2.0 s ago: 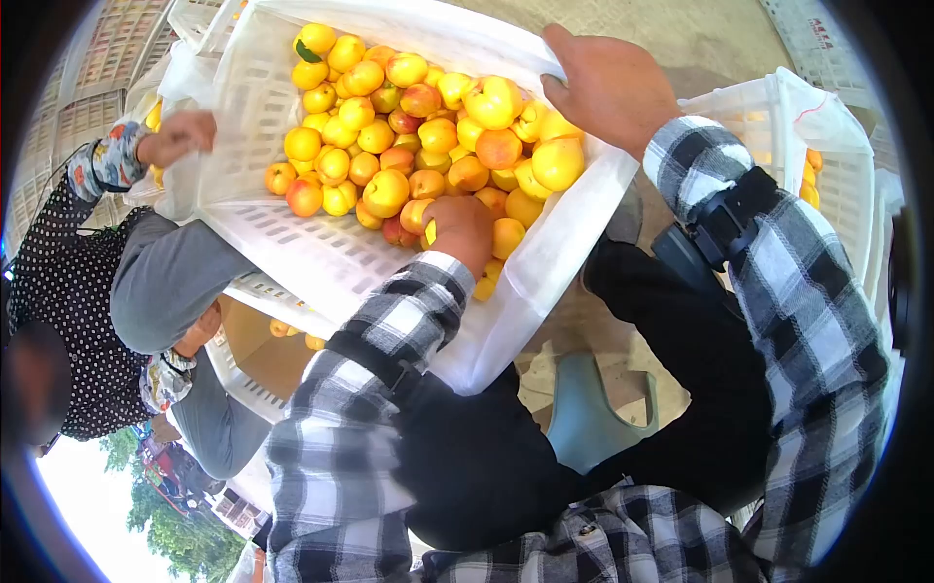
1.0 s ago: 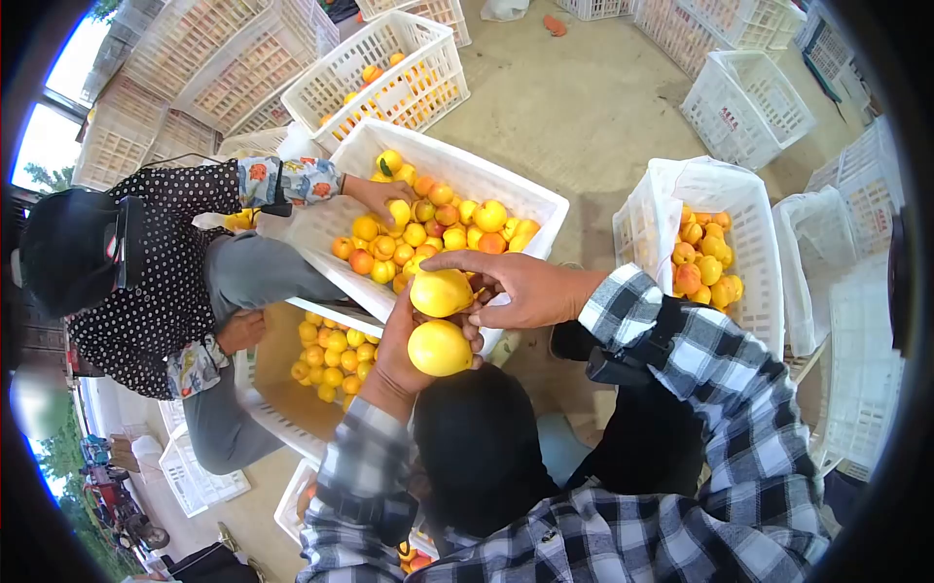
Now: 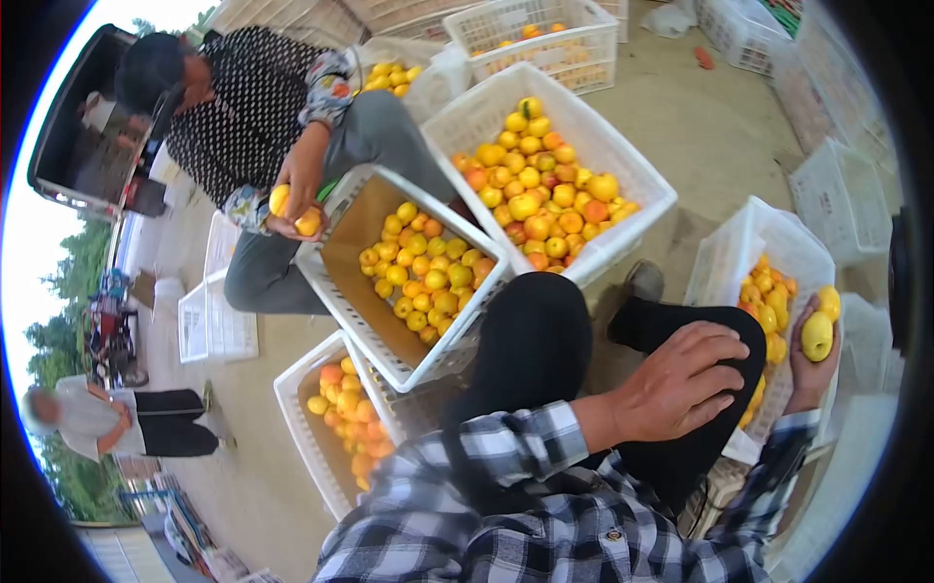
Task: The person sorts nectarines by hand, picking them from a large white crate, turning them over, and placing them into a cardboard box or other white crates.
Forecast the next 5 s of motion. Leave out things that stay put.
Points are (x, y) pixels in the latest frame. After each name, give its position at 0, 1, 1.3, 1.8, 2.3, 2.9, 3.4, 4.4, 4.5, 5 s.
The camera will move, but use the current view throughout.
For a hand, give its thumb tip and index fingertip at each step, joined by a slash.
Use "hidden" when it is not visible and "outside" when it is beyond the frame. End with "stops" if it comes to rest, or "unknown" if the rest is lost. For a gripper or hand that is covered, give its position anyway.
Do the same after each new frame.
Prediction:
greenish-yellow and golden nectarine pair: hidden hidden hidden hidden hidden (455, 259) (454, 257) (569, 241) (626, 266) (806, 329)
left hand: (723, 401)/(734, 383) (464, 301)/(469, 296) (442, 288)/(445, 287) (386, 261)/(385, 258) (373, 214)/(361, 218) (379, 231)/(368, 230) (449, 256)/(436, 246) (593, 262)/(624, 194) (666, 297)/(703, 229) (499, 182)/(498, 171)
right hand: (832, 320)/(824, 298) (565, 199)/(566, 193) (568, 198)/(563, 197) (559, 201)/(563, 213) (565, 199)/(574, 215) (547, 199)/(556, 215) (546, 214)/(553, 224) (661, 203)/(594, 190) (722, 254)/(665, 230) (831, 342)/(809, 318)

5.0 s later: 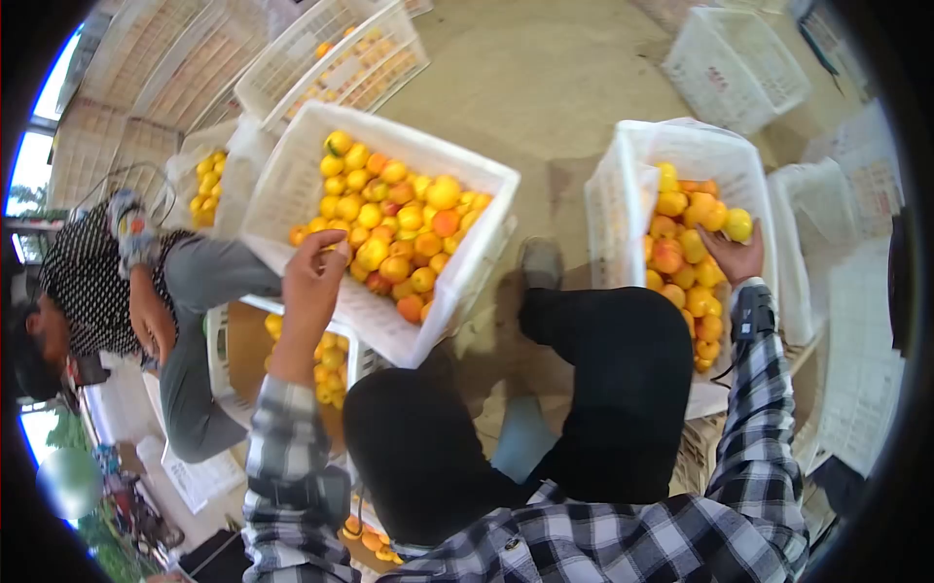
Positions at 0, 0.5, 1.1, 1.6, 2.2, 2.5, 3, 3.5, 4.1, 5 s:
golden yellow nectarine: hidden hidden hidden (438, 283) (440, 295) (444, 295) (453, 302) (442, 298) (448, 268) (449, 217)
red nectarine: hidden (403, 200) (403, 200) (403, 200) (417, 223) (422, 215) (435, 264) (423, 273) (433, 232) (370, 268)
red and yellow-green nectarine: hidden hidden hidden hidden hidden (393, 188) (393, 188) (406, 196) (423, 207) (389, 208)
left hand: (344, 247)/(341, 236) (397, 242)/(394, 226) (412, 237)/(406, 215) (401, 214)/(394, 192) (417, 230)/(418, 213) (408, 201)/(430, 218) (420, 239)/(440, 233) (398, 218)/(404, 206) (394, 190)/(437, 200) (372, 231)/(378, 210)
right hand: (756, 215)/(722, 210) (607, 95)/(583, 96) (437, 250)/(436, 267) (424, 253)/(423, 271) (419, 271)/(424, 300) (425, 267)/(422, 289) (418, 254)/(437, 266) (408, 264)/(425, 274) (422, 227)/(440, 211) (439, 175)/(443, 156)

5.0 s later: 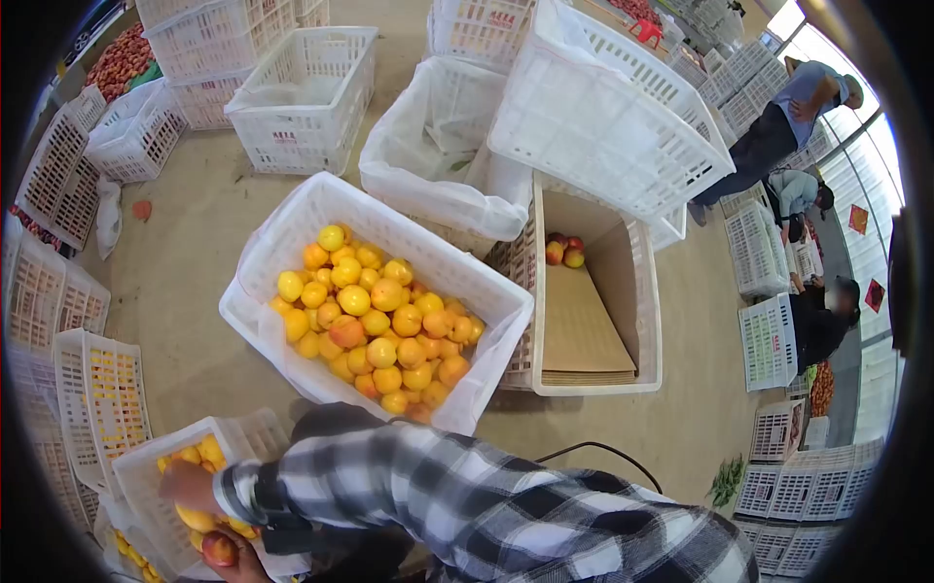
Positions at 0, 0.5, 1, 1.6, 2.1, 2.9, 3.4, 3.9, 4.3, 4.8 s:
golden yellow nectarine: (197, 513) (162, 501) (163, 434) hidden hidden hidden hidden hidden hidden hidden
red nectarine: (220, 549) (196, 547) (185, 539) (257, 520) (485, 361) hidden hidden hidden hidden hidden
red and yellow-green nectarine: (185, 523) (178, 541) (166, 531) (217, 481) (464, 322) hidden hidden hidden hidden hidden
left hand: (195, 537)/(187, 519) (173, 555)/(170, 534) (155, 543)/(158, 520) (193, 495)/(216, 467) (297, 494)/(321, 453) (224, 538)/(228, 534) (265, 523)/(264, 523) (269, 522)/(254, 524) (267, 516)/(252, 521) (267, 514)/(262, 512)
right hand: (171, 503)/(162, 489) (152, 489)/(151, 488) (147, 423)/(153, 417) (283, 372)/(270, 369) (494, 308)/(455, 316) (565, 248)/(556, 246) (216, 486)/(206, 485) (227, 499)/(224, 495) (226, 493)/(224, 487) (223, 494)/(223, 488)

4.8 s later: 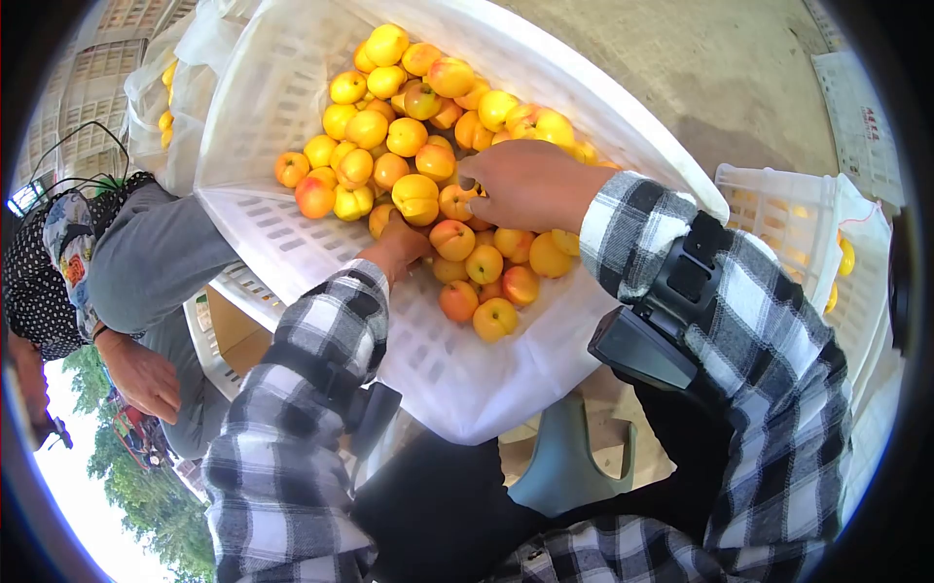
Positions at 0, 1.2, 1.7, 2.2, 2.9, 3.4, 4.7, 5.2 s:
red-orange nectarine: hidden (385, 91) (455, 172) (445, 93) (437, 97) (433, 103) (860, 329) (783, 446)
speckled red-orange nectarine: hidden hidden (502, 218) (480, 157) (473, 161) (474, 165) (827, 383) (767, 449)
left hand: (438, 243)/(428, 226) (372, 89)/(393, 80) (426, 122)/(447, 127) (435, 218)/(439, 188) (468, 183)/(471, 157) (509, 217)/(506, 173) (355, 375)/(378, 370) (398, 349)/(409, 332)
right hand: (477, 207)/(481, 191) (464, 217)/(481, 198) (442, 202)/(462, 155) (430, 105)/(464, 91) (424, 110)/(455, 92) (416, 120)/(443, 98) (870, 362)/(842, 316) (785, 446)/(779, 437)

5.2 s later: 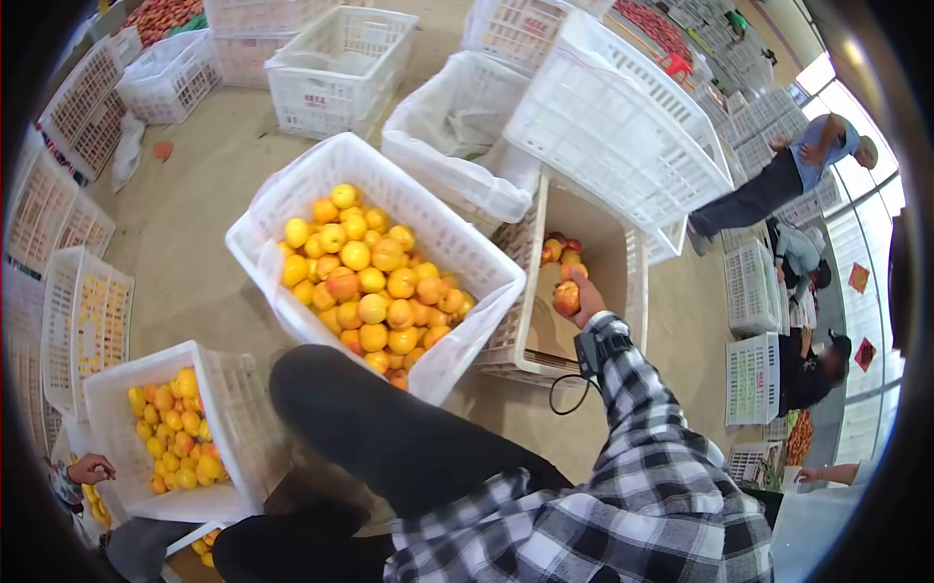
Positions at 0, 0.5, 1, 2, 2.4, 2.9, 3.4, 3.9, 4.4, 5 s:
yellow nectarine: hidden hidden hidden (166, 449) (177, 445) (165, 438) (165, 445) (193, 452) (188, 461) (173, 525)
yellow nectarine with pink blush: hidden hidden hidden (150, 455) (150, 456) (206, 490) hidden hidden hidden hidden
large orange-yellow nectarine: hidden hidden hidden hidden hidden hidden hidden (188, 451) (169, 456) (161, 530)
small red-orange nectarine: hidden hidden hidden hidden hidden hidden hidden (190, 479) (187, 498) outside
left hand: (230, 557)/(234, 547) (212, 576)/(197, 569) (200, 473)/(192, 464) (139, 463)/(167, 435) (137, 465)/(164, 435) (198, 473)/(203, 473) (250, 488)/(243, 477) (171, 451)/(196, 449) (157, 472)/(190, 479) outside
right hand: (570, 271)/(561, 278) (566, 272)/(565, 276) (80, 402)/(93, 397) (154, 423)/(178, 423) (159, 429)/(170, 436) (147, 423)/(156, 432) (148, 431)/(157, 440) (171, 449)/(181, 437) (158, 462)/(176, 451) (149, 526)/(160, 520)

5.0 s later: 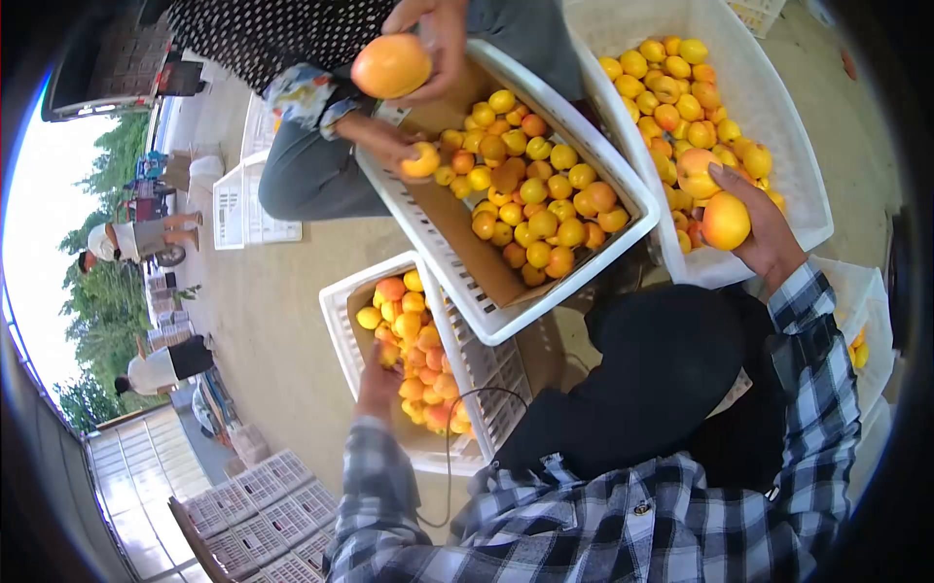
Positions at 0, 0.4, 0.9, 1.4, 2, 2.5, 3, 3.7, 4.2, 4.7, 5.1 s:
yellow nectarine: (725, 220) (711, 215) (580, 177) hidden hidden hidden hidden hidden hidden hidden hidden
large orange-yellow nectarine: (698, 172) (680, 157) (610, 202) hidden hidden hidden hidden hidden hidden hidden hidden
creased orange nectarine: hidden hidden hidden hidden hidden (739, 198) (818, 194) (825, 197) (823, 197) stops
pair of yellow-orange nectarines: hidden hidden hidden hidden hidden hidden hidden hidden (711, 137) (723, 135) (734, 133)
left hand: (373, 341)/(384, 338) (429, 303)/(445, 285) (560, 155)/(593, 163) (654, 158)/(652, 145) (711, 240)/(707, 218) (752, 194)/(735, 194) (701, 192)/(694, 186) (720, 112)/(734, 117) (725, 119)/(715, 124) (714, 142)/(691, 109) (746, 116)/(743, 128)
right hand: (718, 165)/(701, 165) (692, 157)/(674, 144) (782, 158)/(775, 136) (825, 189)/(819, 180) (835, 207)/(830, 198) (819, 215)/(817, 204) (814, 205)/(822, 183) (822, 208)/(830, 188) (820, 209)/(826, 187) (815, 207)/(818, 185) (817, 200)/(818, 185)

